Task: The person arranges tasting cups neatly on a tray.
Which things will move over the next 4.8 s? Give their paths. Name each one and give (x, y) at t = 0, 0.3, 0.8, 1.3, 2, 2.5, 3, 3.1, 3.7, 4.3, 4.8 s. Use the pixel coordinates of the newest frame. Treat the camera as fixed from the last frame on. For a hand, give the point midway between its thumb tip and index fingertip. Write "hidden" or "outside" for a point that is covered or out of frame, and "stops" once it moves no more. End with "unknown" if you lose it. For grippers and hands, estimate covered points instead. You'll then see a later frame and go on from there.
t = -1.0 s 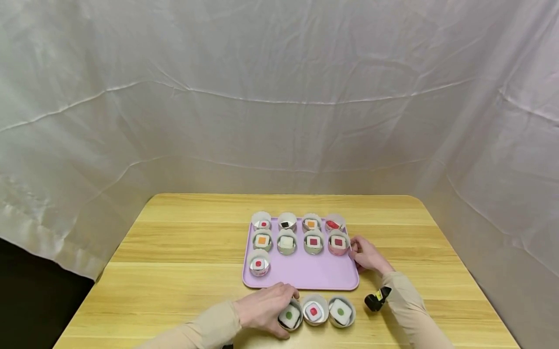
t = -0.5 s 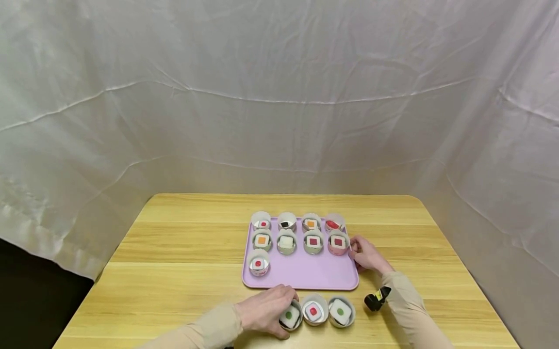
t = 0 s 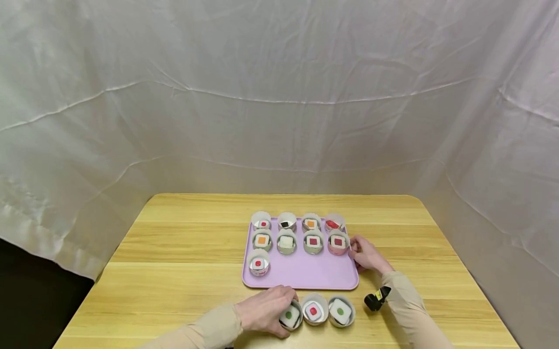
clear tasting cup with green-dot sushi piece: (290, 314) (290, 314) (289, 308) (285, 290) (285, 267) (286, 257) (287, 256) (288, 256) (288, 259) stops
left hand: (293, 321) (292, 320) (292, 313) (289, 296) (289, 271) (290, 260) (292, 259) (292, 258) (291, 257) (290, 261) (291, 264)

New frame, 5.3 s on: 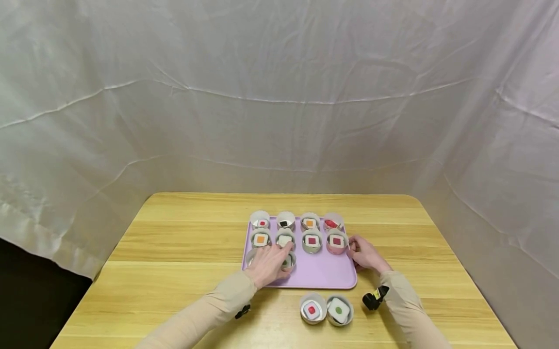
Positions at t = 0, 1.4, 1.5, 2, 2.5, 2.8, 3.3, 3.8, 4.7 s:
left hand: (292, 263) (290, 246) (286, 238) (251, 222) (249, 235) stops
right hand: (348, 249) (349, 249) (349, 249) (349, 249) (349, 249) (349, 249) (349, 249) (354, 237) (318, 264)

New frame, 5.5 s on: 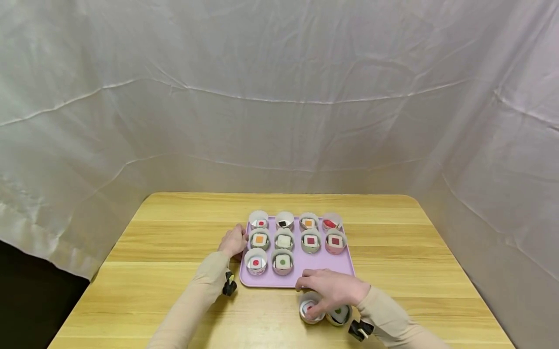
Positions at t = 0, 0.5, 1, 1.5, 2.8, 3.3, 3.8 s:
clear tasting cup with red-dot sushi piece: (312, 309) (312, 309) (312, 309) (310, 309) (311, 298) (315, 279) (318, 263)
right hand: (303, 305) (302, 315) (304, 323) (306, 320) (307, 305) (312, 283) (313, 265)

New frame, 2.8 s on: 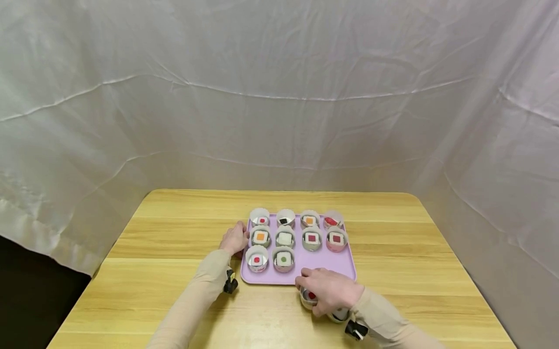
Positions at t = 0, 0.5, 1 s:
clear tasting cup with red-dot sushi piece: (312, 296) (316, 277) (319, 261)
right hand: (308, 302) (314, 281) (314, 263)

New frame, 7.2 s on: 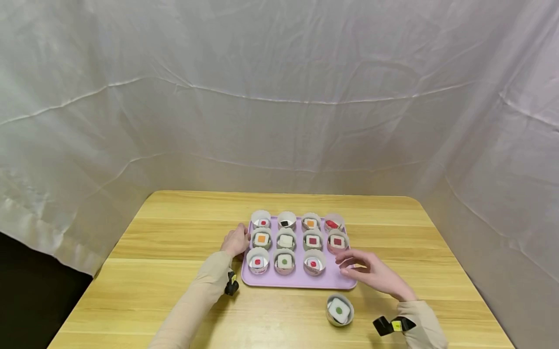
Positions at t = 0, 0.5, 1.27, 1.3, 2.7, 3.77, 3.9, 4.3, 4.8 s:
right hand: (340, 266) (346, 286) (341, 298) (341, 299) (337, 315) (336, 315) (336, 315) (336, 313) (338, 309)

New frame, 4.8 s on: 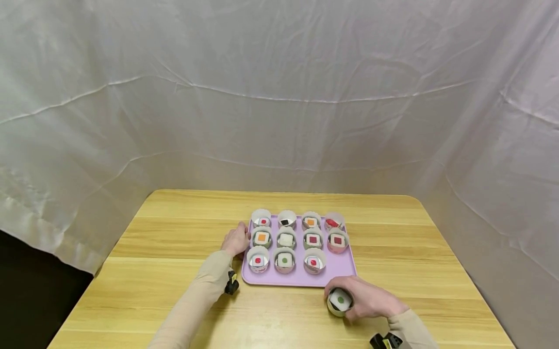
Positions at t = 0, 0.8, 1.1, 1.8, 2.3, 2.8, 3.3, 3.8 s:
clear tasting cup with green-dot sushi piece: (341, 301) (342, 282) (346, 274) (348, 263) (345, 260) (345, 260) (340, 260) (339, 260)
right hand: (338, 307) (340, 287) (344, 279) (342, 264) (342, 262) (341, 262) (342, 259) (336, 258)

